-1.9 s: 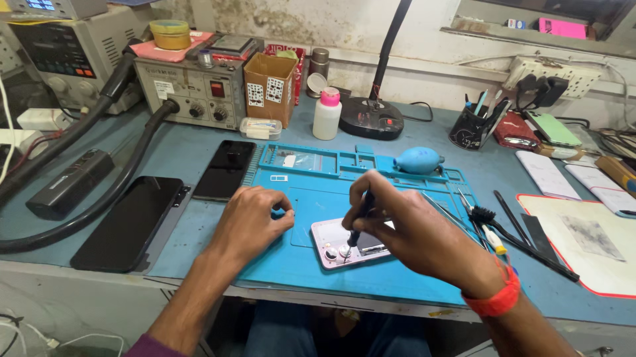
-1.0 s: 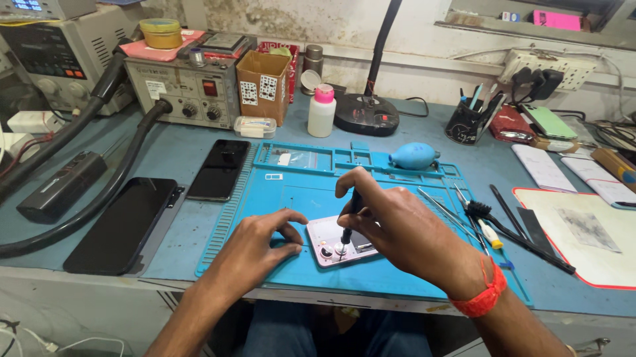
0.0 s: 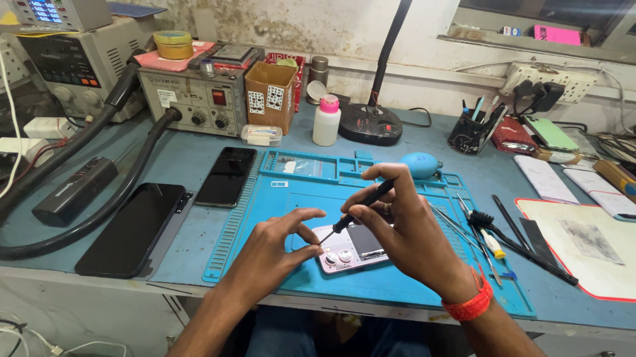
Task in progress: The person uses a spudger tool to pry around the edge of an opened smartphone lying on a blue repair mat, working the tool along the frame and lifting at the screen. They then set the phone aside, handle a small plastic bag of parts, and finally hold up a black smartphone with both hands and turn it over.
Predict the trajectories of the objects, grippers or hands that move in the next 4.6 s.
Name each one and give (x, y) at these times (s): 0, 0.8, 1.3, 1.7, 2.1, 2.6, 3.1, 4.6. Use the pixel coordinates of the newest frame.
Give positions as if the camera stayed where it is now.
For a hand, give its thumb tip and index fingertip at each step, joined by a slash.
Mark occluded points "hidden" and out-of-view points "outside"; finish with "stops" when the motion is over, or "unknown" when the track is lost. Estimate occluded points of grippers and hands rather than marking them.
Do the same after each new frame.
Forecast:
black precision screwdriver: (359, 209) (366, 195) (365, 194) (363, 190) (357, 188) (356, 189) (361, 188) (362, 188)
left hand: (321, 254)/(323, 213) (328, 242)/(344, 195) (328, 243)/(345, 197) (323, 242)/(340, 198) (296, 234)/(304, 218) (312, 259)/(308, 251) (313, 262)/(303, 258) (326, 224)/(323, 193)
right hand: (355, 210)/(369, 177) (360, 194)/(367, 166) (361, 198)/(364, 167) (363, 191)/(364, 165) (354, 192)/(367, 173) (343, 184)/(345, 144) (352, 187)/(357, 157) (355, 188)/(370, 155)

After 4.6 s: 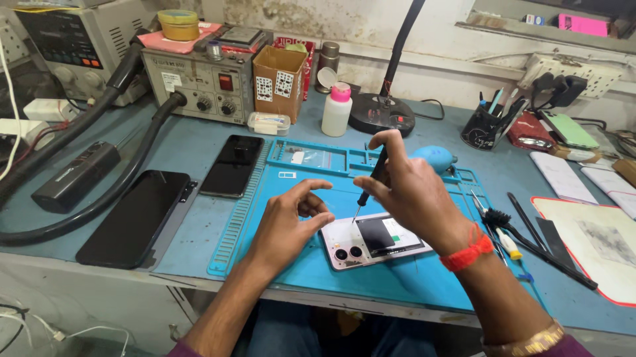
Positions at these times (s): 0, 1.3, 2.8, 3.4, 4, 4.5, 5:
black precision screwdriver: (371, 183) (358, 180) (350, 182) (348, 186) (344, 191) (347, 187) (341, 189)
left hand: (332, 219)/(331, 187) (331, 222)/(332, 184) (311, 212)/(317, 195) (314, 250)/(308, 245) (305, 252)/(302, 252) (314, 225)/(304, 225) (314, 214)/(312, 197)
right hand: (364, 183)/(381, 149) (352, 182)/(360, 144) (341, 175)/(352, 145) (347, 186)/(360, 158) (335, 190)/(338, 162) (342, 181)/(357, 156) (332, 183)/(333, 161)

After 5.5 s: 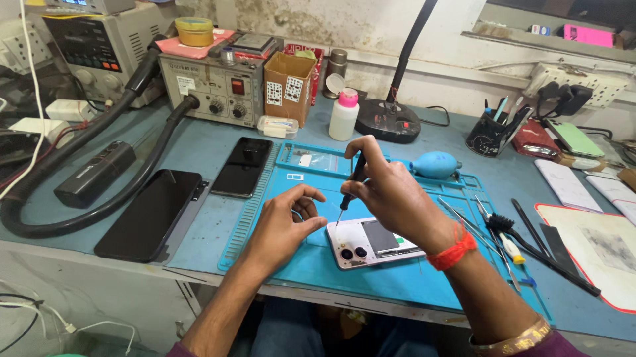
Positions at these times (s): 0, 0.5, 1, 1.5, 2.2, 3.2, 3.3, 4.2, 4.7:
left hand: (324, 224)/(321, 203) (327, 226)/(324, 206) (329, 226)/(325, 203) (329, 224)/(326, 201) (317, 226)/(331, 199) (305, 219)/(300, 215) (304, 219)/(299, 216) (316, 218)/(307, 204) (314, 215)/(310, 194)
right hand: (345, 183)/(352, 155) (344, 190)/(343, 158) (346, 182)/(358, 148) (352, 184)/(358, 148) (345, 194)/(343, 157) (341, 180)/(357, 156) (332, 181)/(340, 146) (332, 189)/(335, 159) (341, 180)/(360, 154)

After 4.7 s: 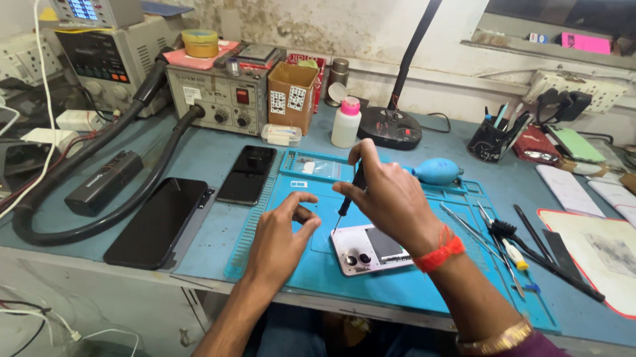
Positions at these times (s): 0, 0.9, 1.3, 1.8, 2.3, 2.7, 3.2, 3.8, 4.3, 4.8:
black precision screwdriver: (350, 195) (367, 196) (367, 196) (377, 204) (424, 213) (451, 215) (450, 229) (447, 230) (434, 223) (434, 226)
opened pink smartphone: (385, 248) (385, 248) (385, 248) (385, 248) (385, 248) (381, 251) (364, 265) stops
left hand: (318, 223)/(313, 202) (327, 235)/(323, 197) (332, 236)/(328, 202) (342, 246)/(345, 212) (362, 252)/(358, 208) (359, 284)/(360, 230) (332, 294)/(342, 238) stops
right hand: (344, 188)/(362, 163) (364, 193)/(379, 162) (365, 193)/(382, 161) (377, 209)/(388, 170) (429, 208)/(447, 178) (457, 212)/(480, 180) (449, 232)/(470, 187) (444, 234)/(460, 189) (427, 225)/(439, 171) (431, 229)/(431, 172)

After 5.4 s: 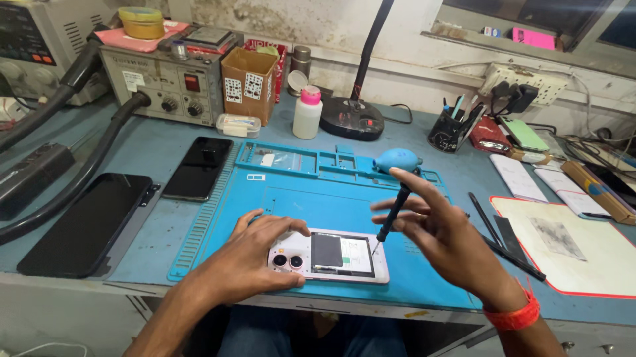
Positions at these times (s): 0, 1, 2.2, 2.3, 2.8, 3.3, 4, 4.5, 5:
black precision screwdriver: (392, 217) (391, 216) (388, 215) (387, 215) (391, 216) (388, 219) (403, 215) (408, 215) (411, 220)
left hand: (299, 285)/(308, 230) (300, 285)/(307, 229) (263, 212)/(260, 206) (265, 212)/(262, 207) (298, 217)/(293, 208) (358, 254)/(362, 230) (363, 259)/(363, 233) (364, 256)/(364, 225) (370, 261)/(372, 232)
right hand: (393, 225)/(389, 168) (390, 223)/(388, 171) (387, 223)/(391, 171) (384, 227)/(388, 173) (381, 227)/(399, 172) (380, 231)/(390, 177) (397, 227)/(426, 173) (403, 226)/(437, 173) (409, 232)/(435, 177)

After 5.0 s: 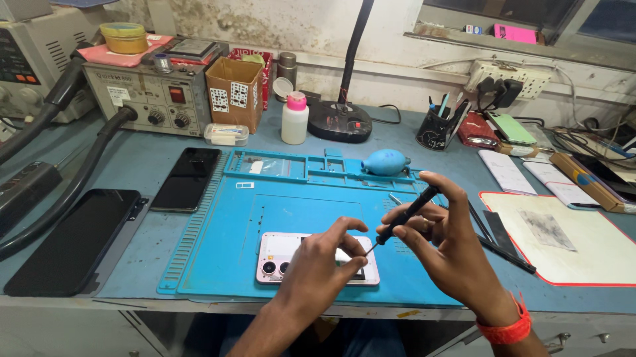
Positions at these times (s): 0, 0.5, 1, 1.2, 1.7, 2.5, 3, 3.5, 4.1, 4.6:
black precision screwdriver: (401, 219) (399, 224) (393, 226) (389, 227) (392, 226) (393, 224) (384, 228) stops
left hand: (364, 262)/(364, 233) (353, 267)/(375, 236) (344, 259)/(359, 231) (308, 246)/(315, 218) (266, 229)/(270, 205) (265, 235)/(270, 213) (255, 222)/(255, 213) (258, 225)/(255, 222) (266, 220)/(262, 216) (323, 246)/(325, 239)
right hand: (400, 232)/(423, 176) (398, 235)/(416, 183) (390, 226)/(403, 178) (393, 231)/(396, 184) (394, 235)/(405, 181) (387, 236)/(402, 177) (381, 237)/(384, 183) (383, 233)/(382, 186) (383, 232)/(393, 181) (383, 233)/(396, 185)

